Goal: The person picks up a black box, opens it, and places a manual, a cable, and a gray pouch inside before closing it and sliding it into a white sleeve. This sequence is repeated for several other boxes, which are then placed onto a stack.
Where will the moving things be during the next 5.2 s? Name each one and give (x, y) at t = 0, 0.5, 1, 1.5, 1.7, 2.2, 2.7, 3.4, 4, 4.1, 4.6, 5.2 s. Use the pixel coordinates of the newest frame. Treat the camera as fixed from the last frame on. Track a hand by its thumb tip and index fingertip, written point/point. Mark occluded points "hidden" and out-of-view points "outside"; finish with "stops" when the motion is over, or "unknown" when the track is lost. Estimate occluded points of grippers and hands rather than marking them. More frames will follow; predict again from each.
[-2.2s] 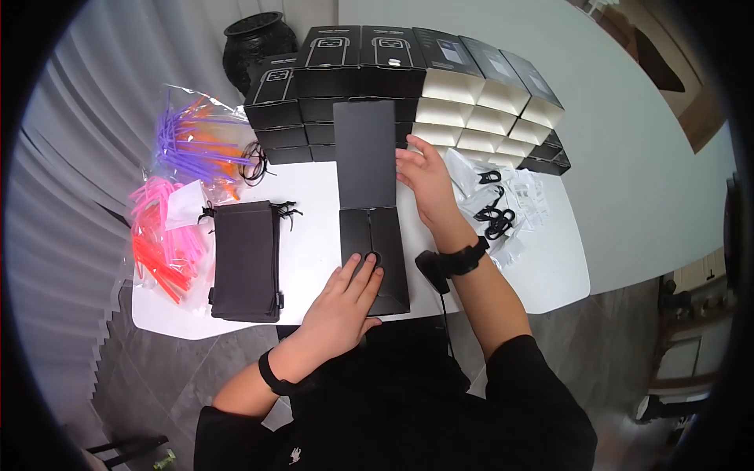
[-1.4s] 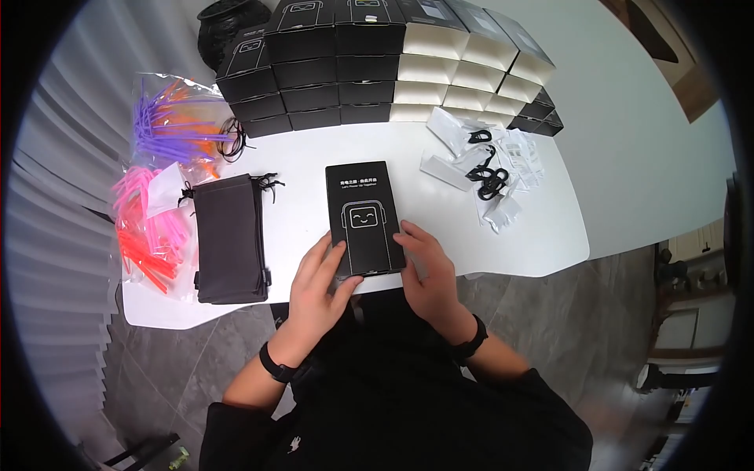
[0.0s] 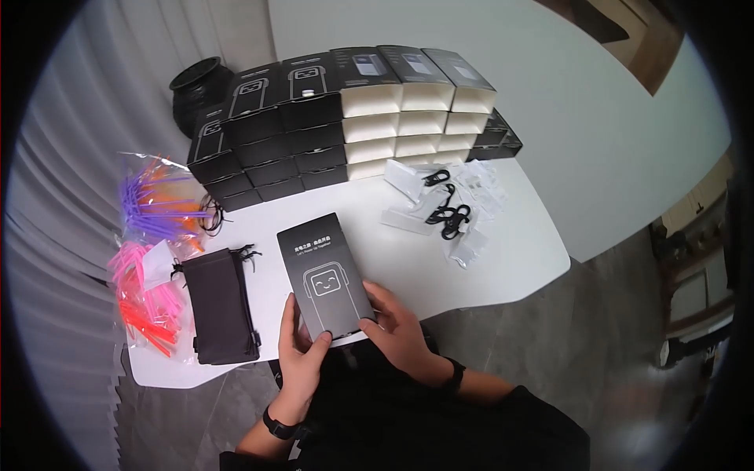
black box with robot drawing: (325, 278) (354, 204) (403, 216) (410, 234) (402, 247) (346, 294) (326, 310) (305, 338) hidden hidden hidden hidden
printed box sleeve with white interior: (459, 77) (459, 77) (461, 77) (493, 57) (492, 97) (423, 201) (396, 218) (337, 262) (315, 279) (314, 280) (447, 168) (517, 111)
left hand: (325, 334)/(296, 294) (317, 250)/(309, 201) (357, 238)/(364, 205) (361, 262)/(370, 220) (339, 270)/(353, 228) (296, 326)/(301, 285) (279, 341)/(288, 299) (243, 339)/(266, 299) (236, 334)/(268, 297) (238, 331)/(269, 298) (351, 245)/(379, 216) (435, 277)/(444, 277)
right hand: (357, 325)/(363, 284) (444, 159)/(436, 143) (488, 81)/(488, 93) (530, 72)/(523, 79) (508, 138)/(494, 134) (422, 248)/(410, 240) (391, 268)/(384, 255) (337, 326)/(336, 301) (317, 341)/(310, 317) (315, 343)/(309, 317) (509, 222)/(485, 194) (546, 120)/(537, 122)

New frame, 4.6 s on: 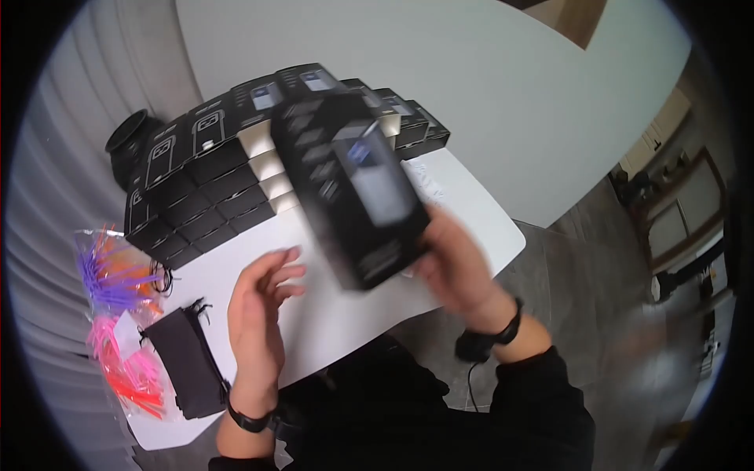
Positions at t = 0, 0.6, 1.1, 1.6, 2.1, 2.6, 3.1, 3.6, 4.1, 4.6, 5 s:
printed box sleeve with white interior: (350, 188) (439, 96) (423, 102) stops
black box with robot drawing: (165, 159) (165, 159) (165, 159) (165, 159) (165, 159) (165, 159) (164, 160) (131, 195) (254, 318) (257, 342) (261, 323)
left hand: (247, 305)/(279, 263) (369, 298)/(380, 295) (330, 318)/(339, 318) (326, 321)/(336, 322) (217, 293)/(232, 290) (166, 313)/(170, 301) (151, 198)/(140, 190) (123, 249)/(110, 237) (267, 381)/(241, 363) (254, 369)/(204, 329) (275, 370)/(258, 337)
right hand: (417, 236)/(390, 209) (469, 101)/(460, 106) (452, 109)/(444, 115) (453, 111)/(444, 115) (439, 75)/(425, 72) (240, 248)/(230, 232) (189, 199)/(194, 172) (155, 242)/(149, 194) (304, 373)/(297, 338) (286, 359)/(275, 312) (266, 303)/(235, 268)

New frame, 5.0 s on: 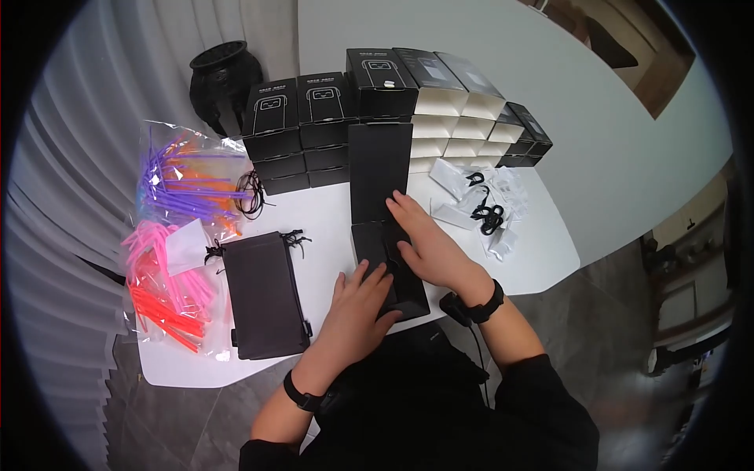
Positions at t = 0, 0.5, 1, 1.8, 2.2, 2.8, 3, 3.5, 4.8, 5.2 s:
white folded manual: hidden hidden hidden hidden (508, 183) (509, 187) (510, 185) (520, 193) (392, 267) (380, 268)
left hand: (394, 314)/(388, 276) (398, 298)/(392, 266) (373, 297)/(354, 275) (442, 291)/(441, 270) (502, 257)/(508, 260) (494, 272)/(499, 276) (488, 280)/(493, 284) (481, 244)/(479, 219) (402, 311)/(394, 297) (408, 321)/(396, 300)
right hand: (405, 246)/(391, 203) (396, 279)/(397, 263) (432, 276)/(435, 262) (532, 212)/(531, 207) (506, 196)/(512, 182) (513, 193)/(516, 189) (515, 191)/(518, 190) (521, 196)/(514, 188) (392, 255)/(387, 243) (381, 267)/(376, 249)

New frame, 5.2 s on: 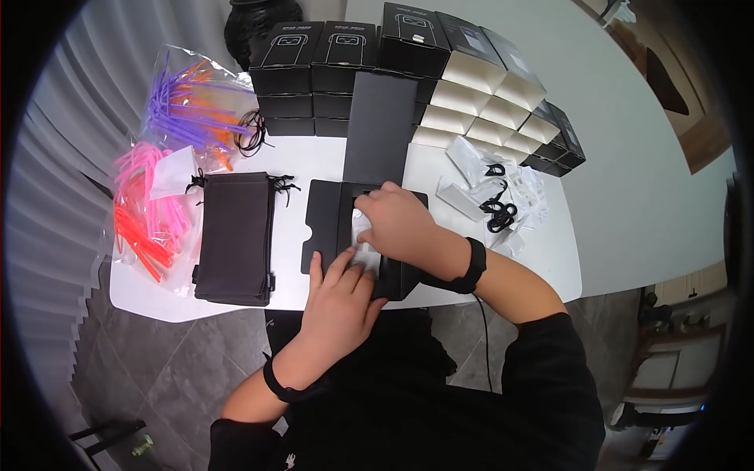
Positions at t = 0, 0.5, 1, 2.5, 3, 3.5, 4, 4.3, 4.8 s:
white folded manual: (363, 235) (369, 253) stops
gray drawstring pouch: (236, 237) (236, 237) (237, 235) (372, 235) (375, 235) (375, 237) (379, 236) (372, 238) (378, 240)
coiled black cable: hidden hidden hidden (530, 193) (502, 192) (503, 184) (538, 161) (452, 232) hidden
left hand: (378, 302)/(370, 275) (316, 271)/(309, 247) (228, 180)/(232, 175) (368, 238)/(390, 231) (371, 249)/(394, 238) (373, 247)/(394, 235) (371, 239)/(394, 229) (370, 233)/(388, 221) (358, 233)/(387, 221)
right hand: (366, 235)/(365, 214) (377, 215)/(376, 202) (365, 221)/(359, 206) (437, 255)/(431, 246) (516, 193)/(503, 185) (505, 198)/(500, 178) (542, 173)/(546, 167) (450, 241)/(448, 227) (415, 215)/(416, 185)

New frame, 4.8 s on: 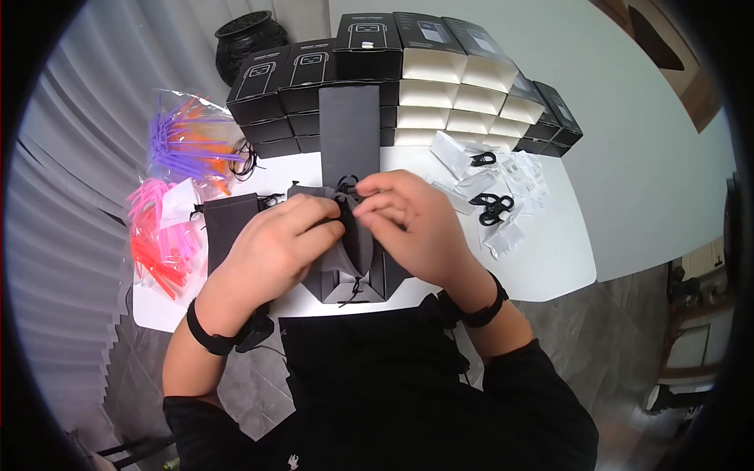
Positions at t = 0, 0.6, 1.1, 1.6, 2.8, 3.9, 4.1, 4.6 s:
gray drawstring pouch: (345, 245) (297, 186) (321, 259) (318, 273) (309, 267) (330, 264) (342, 262) (343, 269)
left hand: (316, 241)/(337, 227) (208, 159)/(205, 118) (248, 246)/(288, 249) (286, 279)/(306, 271) (293, 285)/(301, 263) (316, 285)/(313, 266) (320, 284)/(327, 270) (316, 294)/(325, 281)
right hand: (369, 218)/(365, 189) (293, 243)/(290, 198) (339, 231)/(321, 228) (334, 260)/(334, 257) (342, 287)/(332, 263) (369, 272)/(359, 251) (375, 270)/(364, 242) (389, 279)/(373, 266)

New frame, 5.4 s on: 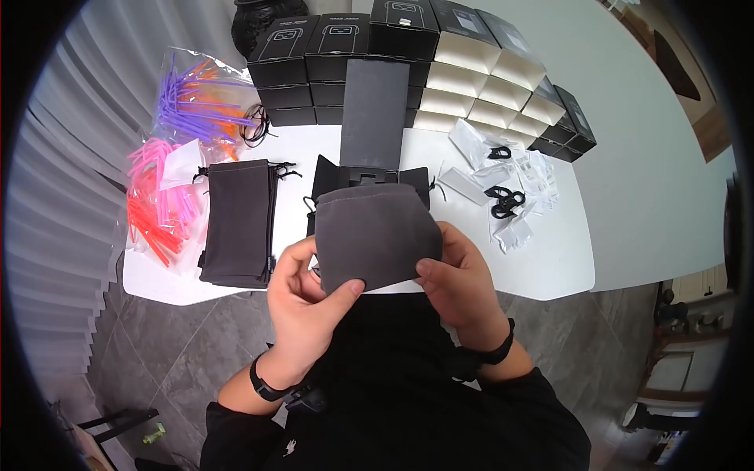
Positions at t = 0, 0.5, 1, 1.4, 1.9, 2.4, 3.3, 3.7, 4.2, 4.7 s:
gray drawstring pouch: (375, 238) (376, 255) (384, 281) (383, 280) (369, 295) (376, 262) (368, 214) (366, 221) stops
left hand: (356, 276)/(346, 273) (353, 288)/(336, 296) (367, 304)/(364, 278) (359, 297)/(352, 283) (345, 287)/(325, 271) (351, 285)/(339, 278) (375, 259)/(365, 253) (388, 283)/(362, 257) (378, 289)/(371, 247) (310, 251)/(324, 205)
right hand: (415, 265)/(414, 232) (405, 286)/(402, 263) (408, 288)/(425, 280) (415, 281)/(429, 277) (392, 281)/(392, 268) (398, 259)/(397, 203) (374, 209)/(361, 189) (378, 210)/(364, 204) (383, 210)/(363, 206) (435, 225)/(426, 198)

